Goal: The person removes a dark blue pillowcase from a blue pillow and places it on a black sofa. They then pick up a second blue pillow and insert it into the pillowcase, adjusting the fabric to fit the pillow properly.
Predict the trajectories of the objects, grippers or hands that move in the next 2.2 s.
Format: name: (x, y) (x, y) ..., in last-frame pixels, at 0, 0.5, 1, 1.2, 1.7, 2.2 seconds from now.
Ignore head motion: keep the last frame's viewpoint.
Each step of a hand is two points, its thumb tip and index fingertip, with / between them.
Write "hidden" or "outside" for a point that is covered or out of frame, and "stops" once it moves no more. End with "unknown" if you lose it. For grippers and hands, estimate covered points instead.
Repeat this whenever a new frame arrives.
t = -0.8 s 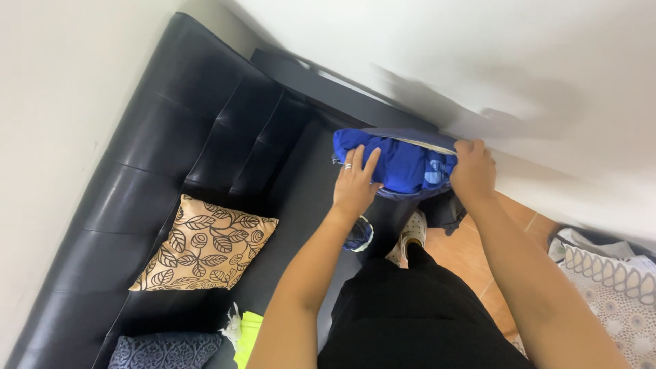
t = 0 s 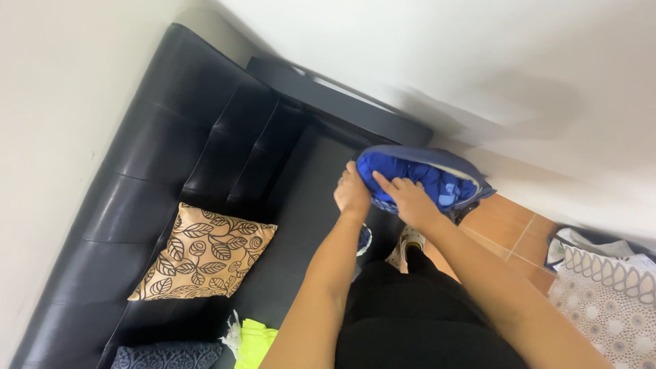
dark blue zippered pillowcase: (436, 159) (401, 161) (415, 151) (421, 150) (398, 157) (397, 194)
bright blue pillow: (420, 179) (441, 185) (398, 176) (411, 177) (395, 182) (370, 160)
left hand: (363, 184)/(354, 166) (376, 185)/(373, 182) (343, 179)/(343, 160) (388, 198)/(397, 185) (383, 218)/(389, 186) (358, 193)/(363, 173)
right hand: (400, 202)/(374, 175) (387, 193)/(386, 176) (421, 195)/(423, 179) (453, 179)/(476, 174) (440, 201)/(452, 179) (428, 181)/(439, 183)

